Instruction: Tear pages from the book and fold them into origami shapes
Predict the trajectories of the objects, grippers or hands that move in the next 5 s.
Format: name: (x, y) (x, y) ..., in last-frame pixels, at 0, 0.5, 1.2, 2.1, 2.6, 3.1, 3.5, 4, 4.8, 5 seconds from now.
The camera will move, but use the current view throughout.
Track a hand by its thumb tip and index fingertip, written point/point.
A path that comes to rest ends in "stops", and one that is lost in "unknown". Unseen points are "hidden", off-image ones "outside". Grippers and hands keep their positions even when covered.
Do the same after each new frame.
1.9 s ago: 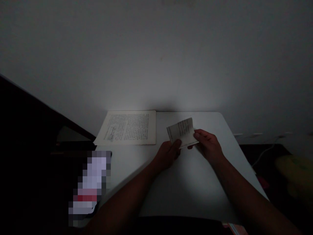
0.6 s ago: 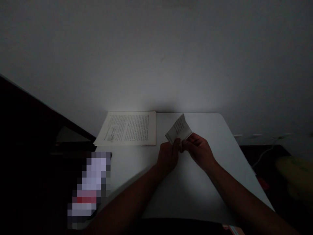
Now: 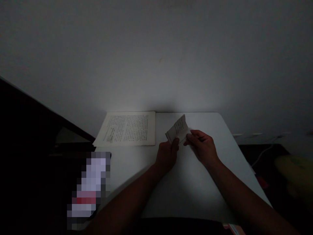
folded printed book page: (179, 131) (183, 132) (178, 129) (181, 129) (180, 132) (174, 129) (176, 131) (175, 141) (176, 147) (176, 148)
left hand: (178, 139)/(179, 153) (180, 140)/(180, 152) (178, 137)/(177, 153) (178, 138)/(176, 147) (176, 138)/(176, 141) (172, 135)/(171, 137) (175, 137)/(174, 140) (171, 142)/(167, 134) (176, 154)/(171, 134) (176, 151)/(172, 132)
right hand: (187, 137)/(187, 134) (189, 134)/(191, 133) (185, 138)/(186, 138) (189, 137)/(194, 144) (188, 140)/(192, 147) (184, 142)/(187, 139) (180, 148)/(177, 147) (179, 155)/(176, 157) (180, 164)/(175, 166) (181, 164)/(176, 166)

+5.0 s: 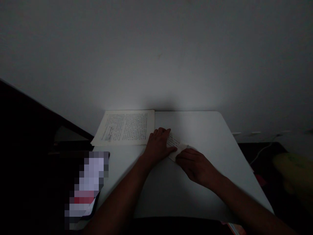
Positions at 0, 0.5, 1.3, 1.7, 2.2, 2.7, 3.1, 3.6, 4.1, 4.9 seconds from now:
left hand: (176, 150)/(171, 131) (175, 146)/(173, 136) (171, 133)/(172, 134) (170, 132)/(170, 133) (173, 169)/(176, 163) (169, 170)/(169, 158) (168, 170)/(169, 157) (169, 171)/(170, 156) (169, 167)/(171, 155) (170, 164)/(174, 159)

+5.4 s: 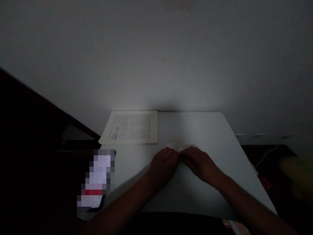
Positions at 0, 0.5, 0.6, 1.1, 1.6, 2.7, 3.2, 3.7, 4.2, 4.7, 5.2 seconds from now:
left hand: (179, 159)/(178, 160) (180, 164)/(179, 164) (180, 164)/(179, 164) (182, 162)/(182, 158) (182, 162)/(184, 154) (183, 164)/(184, 154) (183, 162)/(181, 151) (172, 157)/(171, 152) (168, 150)/(167, 145) (168, 146)/(168, 142) (169, 146)/(170, 142)
right hand: (182, 160)/(178, 158) (184, 158)/(182, 159) (184, 158)/(181, 158) (193, 147)/(192, 147) (187, 141)/(186, 142) (187, 132)/(186, 131) (190, 156)/(185, 150) (190, 153)/(185, 152) (189, 149)/(187, 149) (185, 144)/(186, 147) (185, 143)/(186, 146)

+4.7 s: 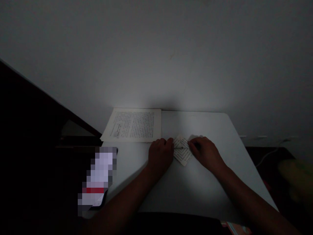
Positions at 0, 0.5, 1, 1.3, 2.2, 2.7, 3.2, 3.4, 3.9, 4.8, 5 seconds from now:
left hand: (172, 145)/(171, 141) (172, 146)/(174, 141) (173, 145)/(173, 142) (180, 151)/(182, 142) (184, 161)/(185, 146) stops
right hand: (189, 144)/(190, 147) (190, 143)/(190, 146) (189, 143)/(190, 146) (189, 143)/(189, 145) (189, 143)/(189, 145) (189, 142)/(189, 145) (187, 144)/(188, 139) (186, 146)/(184, 141) (185, 146)/(180, 136) stops

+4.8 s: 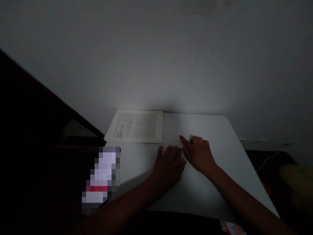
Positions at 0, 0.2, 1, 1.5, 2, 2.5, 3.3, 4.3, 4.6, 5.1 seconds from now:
folded printed book page: (181, 149) (181, 150) (180, 151) (180, 151) (183, 150) (189, 149) stops
left hand: (184, 161)/(182, 151) (183, 160)/(181, 150) (167, 156)/(169, 149) (171, 148)/(168, 143) (181, 147)/(176, 143) (187, 151)/(184, 146) (189, 148)/(183, 141) (189, 149)/(182, 138) stops
right hand: (184, 147)/(181, 136) (185, 147)/(181, 137) (185, 147)/(181, 136) (185, 147)/(181, 136) (186, 147)/(185, 139) (191, 146)/(195, 141) (190, 149)/(193, 137) (190, 149)/(195, 147) (191, 149)/(195, 148) (191, 149)/(198, 151)

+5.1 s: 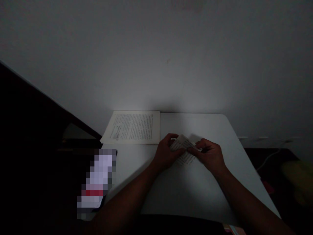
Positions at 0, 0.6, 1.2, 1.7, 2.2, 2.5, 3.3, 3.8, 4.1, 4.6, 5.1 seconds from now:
folded printed book page: (185, 149) (183, 149) (183, 150) (182, 150) (181, 149) (181, 149) (181, 148) (183, 150) (186, 161) (188, 167) (189, 151)
left hand: (185, 151)/(178, 138) (184, 151)/(178, 139) (185, 151)/(177, 139) (183, 150)/(176, 138) (182, 150)/(175, 138) (182, 150)/(174, 137) (183, 150)/(175, 137) (183, 150)/(175, 137) (185, 160)/(182, 145) (187, 162)/(189, 146) (182, 151)/(181, 134)
right hand: (189, 149)/(195, 151) (190, 150)/(196, 152) (190, 150)/(197, 149) (191, 150)/(197, 145) (191, 151)/(195, 149) (192, 150)/(196, 148) (193, 149)/(204, 150) (200, 147)/(204, 147) (192, 152)/(191, 142) (193, 156)/(193, 153) (202, 149)/(200, 141)

